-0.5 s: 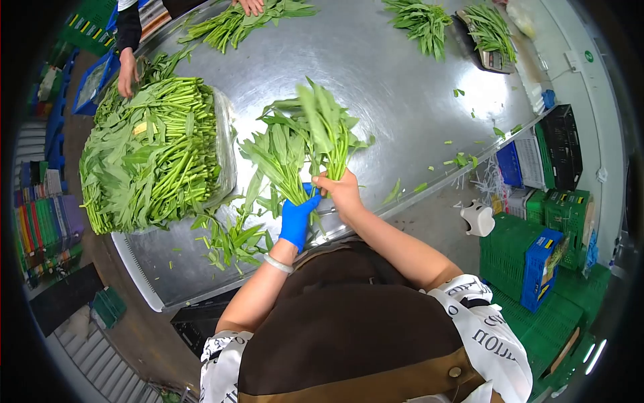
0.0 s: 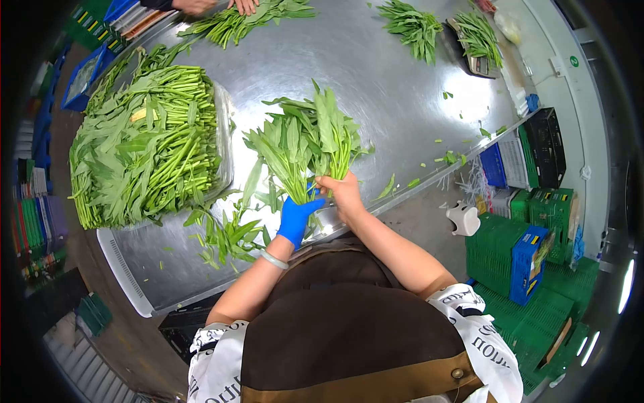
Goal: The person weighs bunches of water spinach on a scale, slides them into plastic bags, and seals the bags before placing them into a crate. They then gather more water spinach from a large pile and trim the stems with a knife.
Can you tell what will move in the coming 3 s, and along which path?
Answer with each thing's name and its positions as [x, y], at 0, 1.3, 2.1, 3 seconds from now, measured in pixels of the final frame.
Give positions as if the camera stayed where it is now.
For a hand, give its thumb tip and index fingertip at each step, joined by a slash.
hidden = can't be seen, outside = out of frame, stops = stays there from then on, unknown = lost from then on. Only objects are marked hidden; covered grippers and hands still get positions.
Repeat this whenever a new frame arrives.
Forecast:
bunch of water spinach: [335, 136] [350, 127] [328, 137] [347, 109]
left hand: [321, 200]/[318, 185] [314, 181]/[307, 166] [312, 181]/[318, 181] [322, 178]/[322, 168]
right hand: [317, 179]/[322, 173] [347, 171]/[351, 167] [321, 192]/[318, 188] [322, 158]/[324, 152]

